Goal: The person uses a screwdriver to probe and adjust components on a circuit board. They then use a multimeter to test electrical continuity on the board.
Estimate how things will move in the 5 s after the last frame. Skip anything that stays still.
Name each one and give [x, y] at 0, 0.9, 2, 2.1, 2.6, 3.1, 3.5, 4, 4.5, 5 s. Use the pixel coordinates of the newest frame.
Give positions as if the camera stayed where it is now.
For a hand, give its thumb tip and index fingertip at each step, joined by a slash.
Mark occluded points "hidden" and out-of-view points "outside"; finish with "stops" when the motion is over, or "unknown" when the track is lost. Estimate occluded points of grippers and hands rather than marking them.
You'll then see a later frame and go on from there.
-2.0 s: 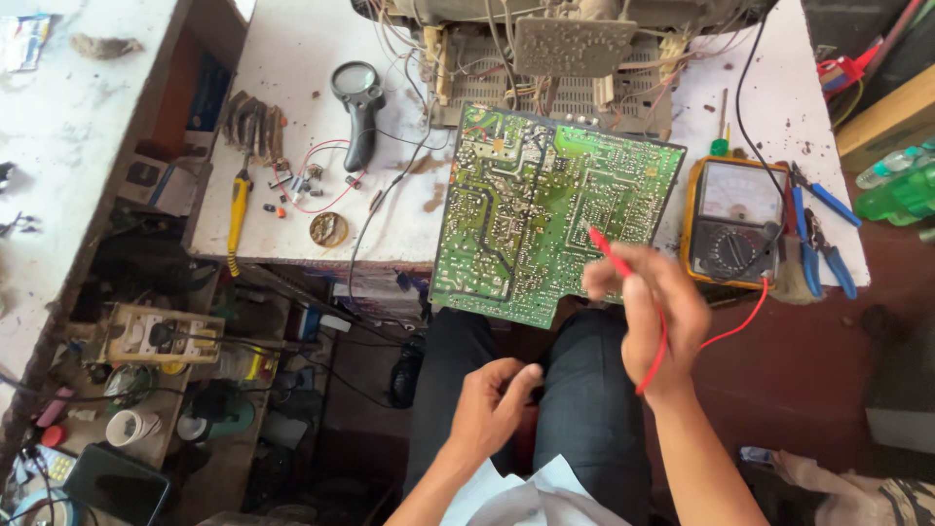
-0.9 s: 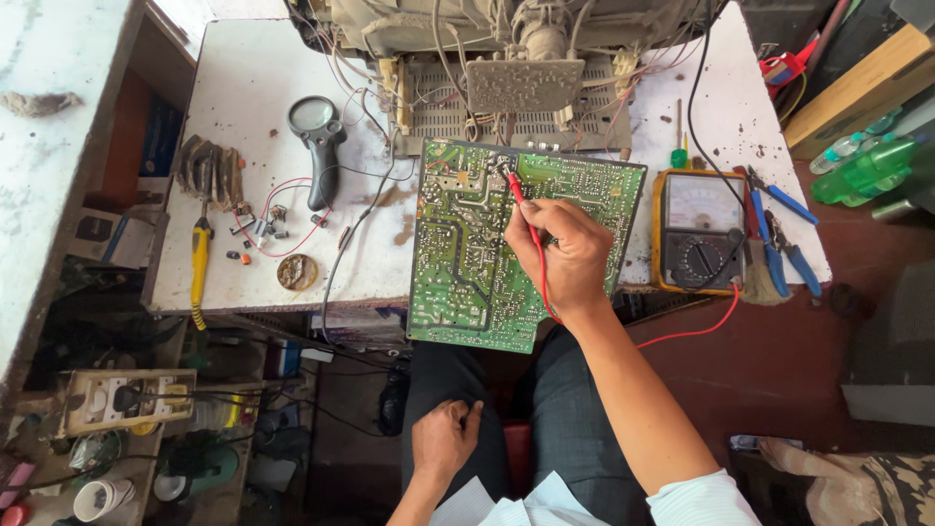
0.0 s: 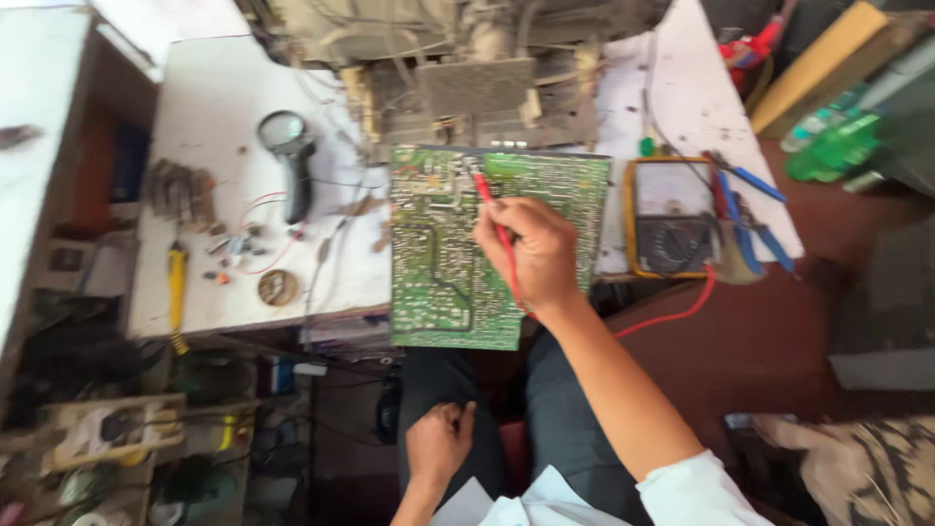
red multimeter test probe: [488, 200] [482, 191] [531, 203] [526, 204] [516, 203] [499, 194] [498, 191] [502, 186] stops
right hand: [479, 216]/[489, 210] [473, 208]/[482, 201] [537, 235]/[547, 200] [534, 231]/[543, 198] [518, 222]/[523, 205] [505, 209]/[506, 196] [503, 205]/[504, 196] [508, 201]/[510, 191] [512, 196]/[511, 187] [512, 192]/[510, 185]

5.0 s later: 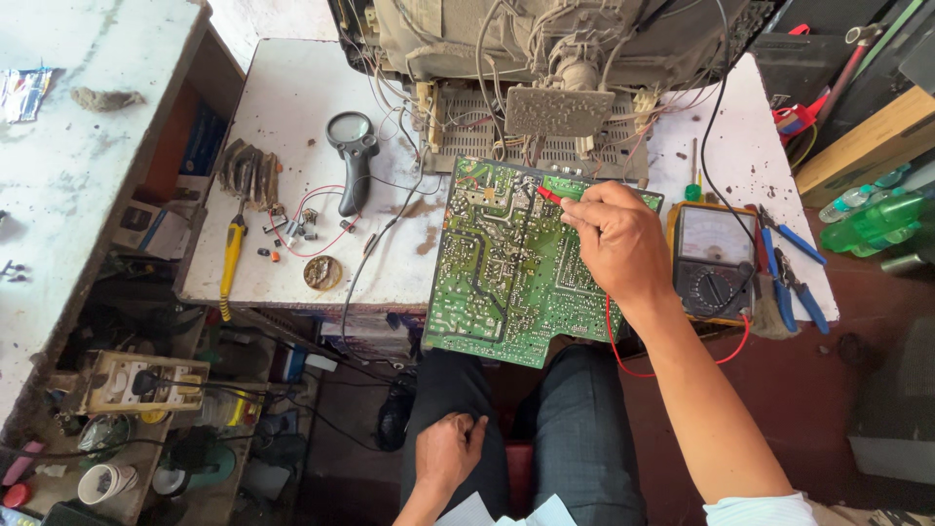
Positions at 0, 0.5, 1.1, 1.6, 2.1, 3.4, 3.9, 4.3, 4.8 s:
red multimeter test probe: [557, 200] [558, 198] [560, 199] [557, 200] [582, 200] [559, 200] stops
right hand: [567, 212]/[565, 206] [571, 208]/[564, 205] [575, 211]/[565, 204] [572, 212]/[564, 204] [590, 215]/[589, 200] [567, 216]/[565, 205] stops

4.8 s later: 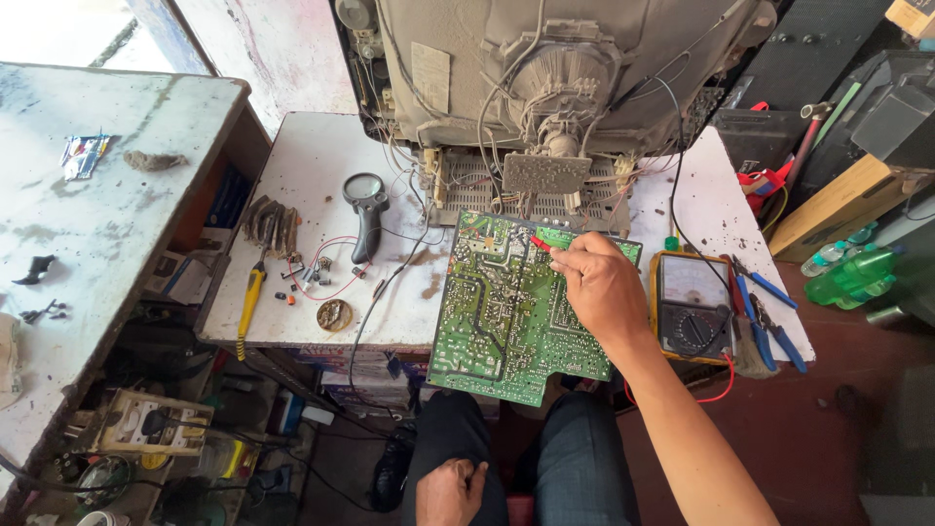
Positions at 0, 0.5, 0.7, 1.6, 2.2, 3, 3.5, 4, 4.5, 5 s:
red multimeter test probe: [548, 248] [548, 249] [550, 250] [723, 284] [898, 477] [872, 438] [847, 412] [722, 366] [586, 276] [549, 249]
left hand: [483, 465]/[468, 481] [481, 466]/[468, 481] [481, 466]/[468, 480] [430, 440]/[422, 473] [206, 413]/[217, 414] [410, 448]/[411, 456] [474, 393]/[469, 373] [487, 439]/[486, 414] [506, 470]/[459, 420] [503, 468]/[455, 420]
right hand: [558, 263]/[551, 253] [558, 264]/[552, 253] [559, 264]/[552, 254] [729, 308]/[737, 291] [922, 484]/[901, 460] [891, 430]/[881, 415] [851, 431]/[847, 425] [738, 385]/[736, 387] [584, 284]/[593, 278] [548, 258]/[554, 252]

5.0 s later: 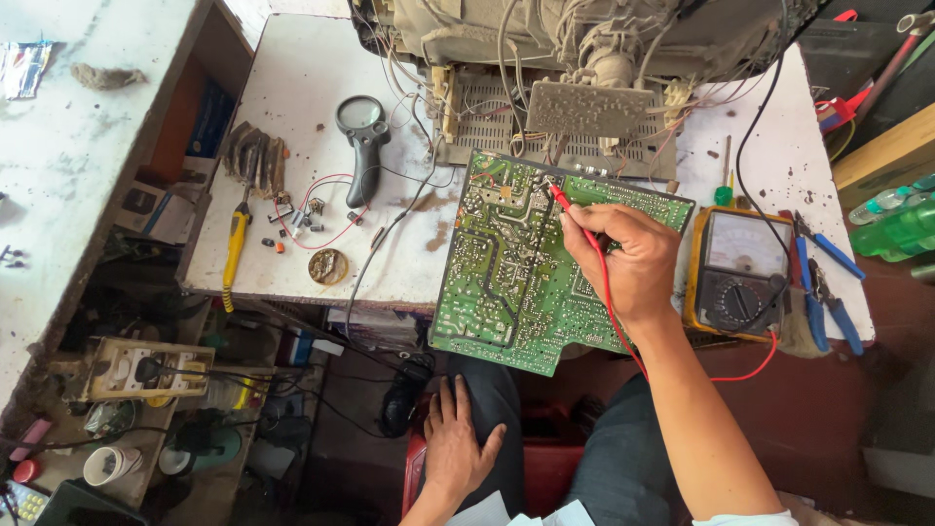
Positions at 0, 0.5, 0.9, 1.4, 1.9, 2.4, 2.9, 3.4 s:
red multimeter test probe: [568, 209] [582, 213] outside hidden hidden hidden hidden hidden
left hand: [502, 427]/[454, 378] [500, 426]/[451, 376] [496, 429]/[448, 376] [369, 373]/[371, 373] [160, 366]/[156, 369] [138, 363]/[153, 352] [136, 378]/[146, 364] [133, 378]/[152, 366]
right hand: [566, 220]/[575, 212] [588, 226]/[597, 217] [911, 396]/[922, 393] [766, 421]/[794, 396] [712, 367]/[724, 357] [774, 440]/[785, 434] [789, 378]/[780, 383] [606, 385]/[605, 380]

